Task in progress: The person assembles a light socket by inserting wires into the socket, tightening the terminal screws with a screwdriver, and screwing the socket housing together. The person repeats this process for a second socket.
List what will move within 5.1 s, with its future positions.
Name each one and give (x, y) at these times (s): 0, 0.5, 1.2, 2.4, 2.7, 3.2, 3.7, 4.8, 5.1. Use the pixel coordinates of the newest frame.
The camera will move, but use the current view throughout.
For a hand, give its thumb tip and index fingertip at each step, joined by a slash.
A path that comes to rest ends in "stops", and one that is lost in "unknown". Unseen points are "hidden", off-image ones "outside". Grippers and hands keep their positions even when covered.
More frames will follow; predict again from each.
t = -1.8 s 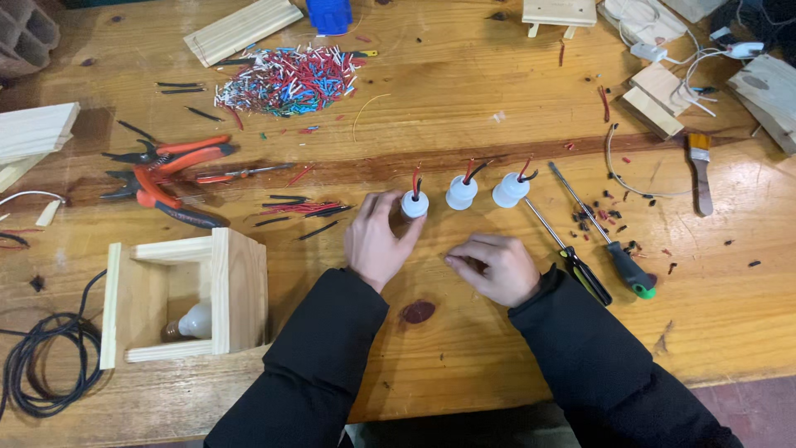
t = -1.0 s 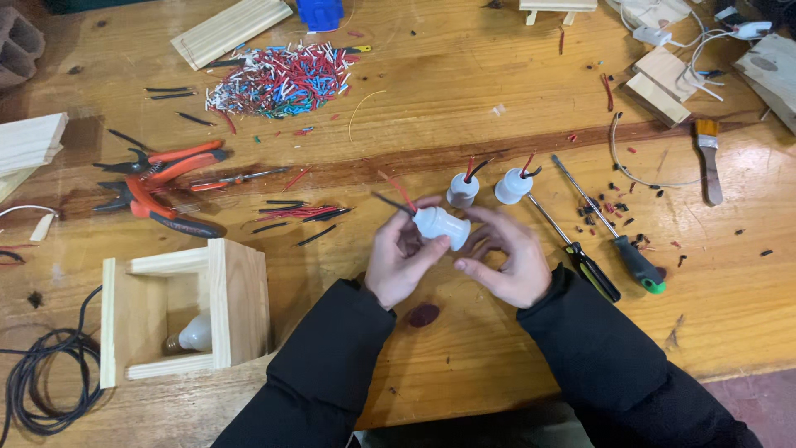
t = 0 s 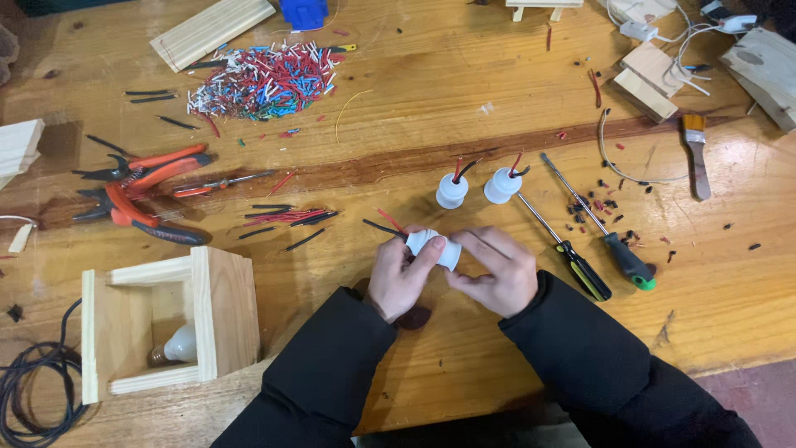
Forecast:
white socket end cap: (418, 241) (413, 235) (411, 244) (408, 242) (404, 239) (322, 212) (329, 213) (399, 281) (399, 277)
white socket outer ring: (449, 254) (445, 246) (445, 252) (445, 252) (447, 246) (412, 241) hidden (369, 205) (369, 205)
white threaded socket sleeve: (437, 250) (434, 243) (431, 247) (429, 247) (422, 243) (337, 211) (351, 212) (412, 282) (412, 278)
metal socket core with red and black wires: (402, 234) (398, 230) (396, 240) (394, 239) (432, 244) (307, 212) (365, 209) (370, 269) (424, 279)
left hand: (437, 240)/(435, 244) (431, 237)/(430, 237) (436, 247)/(429, 243) (432, 242)/(427, 237) (426, 237)/(423, 236) (348, 207)/(331, 197) (352, 208)/(352, 211) (418, 259)/(449, 240) (424, 244)/(439, 234)
right hand: (443, 260)/(451, 237) (445, 267)/(451, 230) (456, 257)/(439, 237) (437, 280)/(449, 233) (441, 266)/(451, 230) (408, 255)/(413, 224) (372, 225)/(369, 186) (411, 285)/(402, 280) (403, 293)/(410, 261)

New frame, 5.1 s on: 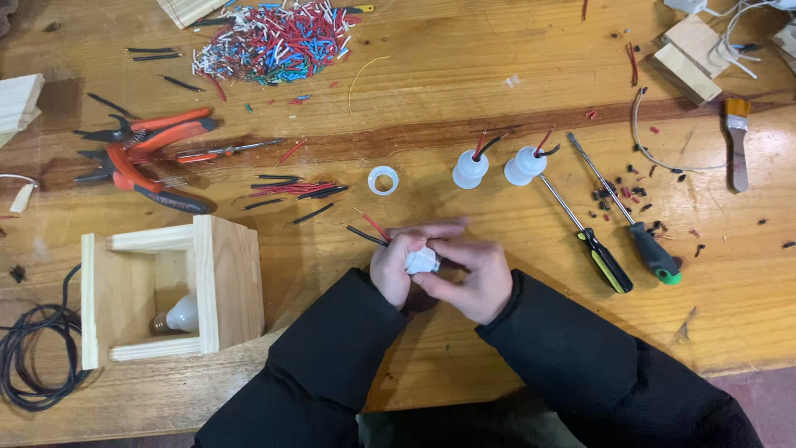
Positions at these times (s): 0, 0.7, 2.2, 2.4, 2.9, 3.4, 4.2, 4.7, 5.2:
white socket end cap: (410, 259) (406, 257) (430, 215) (432, 213) stops
white threaded socket sleeve: (424, 261) (420, 259) (449, 225) (449, 222) (445, 221) (448, 219) (446, 221) (450, 224) (453, 223)
metal socket core with red and black wires: (437, 263) (433, 263) (414, 207) (417, 206) (415, 203) (460, 224) (457, 230) (462, 232) (422, 205)
left hand: (439, 226)/(455, 216) (416, 233)/(456, 207) (423, 222)/(441, 193) (438, 217)/(440, 199) (431, 214)/(435, 201) (431, 216)/(431, 199) (435, 211)/(436, 197) stops
right hand: (414, 276)/(422, 243) (411, 267)/(419, 238) (446, 236)/(452, 219) (449, 233)/(455, 215) (454, 221)/(441, 225) (440, 236)/(452, 209) (461, 217)/(455, 207) (462, 213)/(445, 227) (448, 233)/(460, 210)

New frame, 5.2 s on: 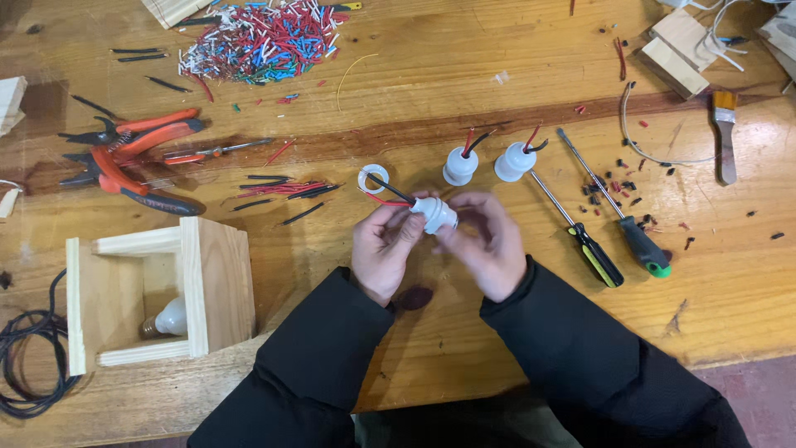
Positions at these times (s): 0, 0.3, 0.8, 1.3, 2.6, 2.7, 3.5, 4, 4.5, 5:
white socket end cap: (425, 209) (424, 209) (378, 187) (332, 179) (415, 212) (415, 211) (405, 204) stops
white threaded socket sleeve: (442, 219) (438, 220) (438, 215) (382, 225) (371, 212) stops
metal socket core with red and black wires: (412, 202) (410, 202) (399, 197) (358, 185) (427, 225) stops
left hand: (425, 212)/(427, 195) (425, 208)/(429, 197) (371, 184)/(371, 182) (326, 177)/(327, 177) (423, 216)/(414, 197) (421, 216)/(413, 196) (416, 215)/(405, 184) (415, 216)/(400, 182) (401, 213)/(396, 183) (405, 216)/(394, 181)
right hand: (438, 230)/(449, 206) (445, 215)/(439, 211) (430, 229)/(450, 205) (383, 239)/(390, 203) (421, 234)/(426, 206) (426, 232)/(429, 209) (414, 235)/(422, 214) (416, 237)/(426, 217) (416, 236)/(435, 207) (413, 236)/(428, 208)

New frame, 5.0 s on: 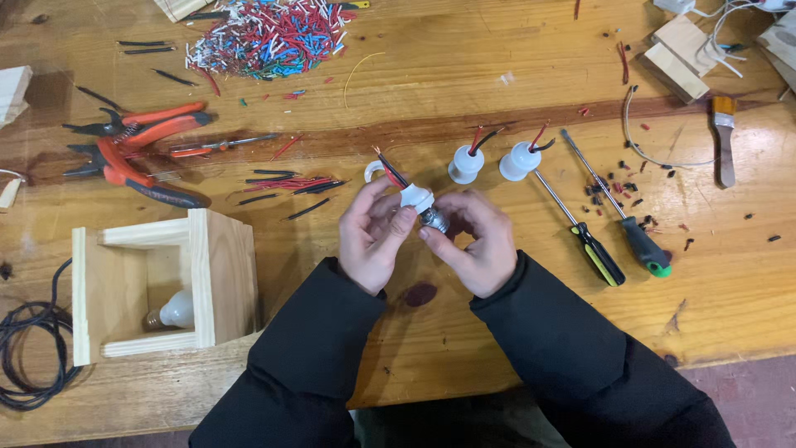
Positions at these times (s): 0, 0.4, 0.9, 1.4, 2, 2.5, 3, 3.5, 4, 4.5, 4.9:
white socket end cap: (417, 198) (417, 198) (411, 199) (431, 215) (439, 222) (437, 223) (419, 198) (377, 178) (371, 187) (381, 234) (383, 236)
metal socket core with red and black wires: (434, 220) (432, 220) (406, 181) (456, 204) (454, 209) (453, 209) (427, 218) (420, 229) (439, 204) stops
left hand: (415, 210)/(404, 176) (412, 208)/(408, 177) (409, 210)/(399, 174) (441, 226)/(445, 198) (450, 232)/(446, 200) (450, 233)/(446, 203) (420, 208)/(416, 178) (382, 194)/(372, 162) (375, 198)/(356, 171) (392, 250)/(377, 227) (400, 251)/(379, 226)
right hand: (422, 231)/(437, 203) (420, 231)/(433, 210) (431, 222)/(441, 198) (445, 210)/(452, 203) (451, 204)/(455, 209) (446, 205)/(450, 206) (415, 238)/(438, 179) (410, 248)/(421, 220) (431, 221)/(443, 195) stops

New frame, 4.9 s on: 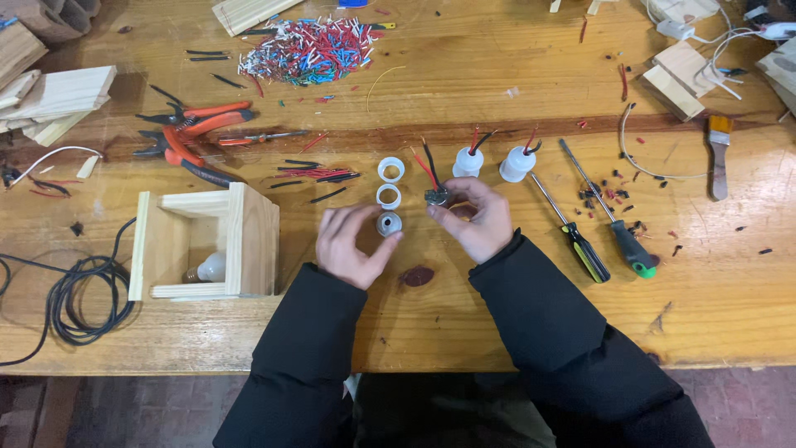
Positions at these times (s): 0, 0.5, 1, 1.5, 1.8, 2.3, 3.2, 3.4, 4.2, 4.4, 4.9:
metal socket core with red and black wires: (437, 197) (447, 189) (484, 219) (472, 204) (463, 197) (467, 198) (410, 169) (416, 173) (417, 173) (424, 175) (424, 176)
black and yellow screwdriver: (568, 229) (568, 229) (569, 231) (554, 246) (553, 255) (541, 257) (474, 225) (466, 220) (487, 236) stops
left hand: (401, 233)/(383, 210) (455, 198)/(449, 176) (482, 224)/(490, 206) (468, 208)/(481, 191) (460, 202)/(470, 184) (467, 202)/(473, 182) (412, 175)/(411, 148) (414, 181)/(414, 156) (411, 181)/(418, 157) (421, 181)/(426, 157) (424, 182)/(427, 158)
right hand: (428, 212)/(442, 188) (446, 200)/(465, 174) (574, 259)/(591, 251) (592, 267)/(587, 251) (590, 274)/(583, 260) (582, 269)/(565, 261) (471, 231)/(464, 216) (459, 229)/(460, 205) (484, 239)/(476, 220) (487, 234)/(479, 216) (491, 236)/(478, 223)

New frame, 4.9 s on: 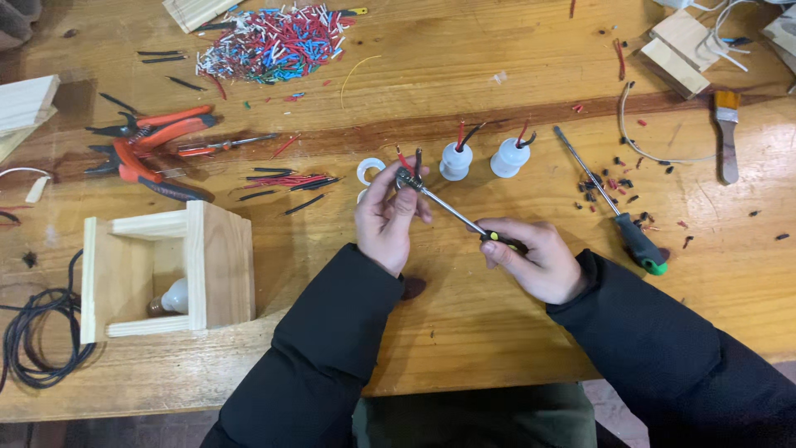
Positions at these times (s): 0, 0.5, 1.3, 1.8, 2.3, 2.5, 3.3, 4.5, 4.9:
metal socket core with red and black wires: (408, 180) (425, 159) (441, 169) (399, 220) (401, 206) (399, 206) (396, 210) (404, 203) (400, 203)
black and yellow screwdriver: (488, 235) (503, 219) (515, 230) (491, 247) (492, 242) (486, 241) (484, 249) (491, 233) (490, 228)
left hand: (408, 187)/(410, 160) (424, 167)/(422, 134) (443, 180)/(452, 146) (400, 221)/(403, 202) (390, 219)/(411, 194) (394, 215)/(410, 195) (387, 203)/(413, 198) (395, 204)/(418, 201) (389, 204)/(412, 195)
right hand: (487, 242)/(471, 228) (503, 225)/(488, 213) (515, 240)/(496, 227) (494, 254)/(477, 245) (494, 253)/(477, 241) (494, 243)/(473, 237) (495, 249)/(471, 246) (485, 243)/(481, 224) (498, 235)/(492, 224)

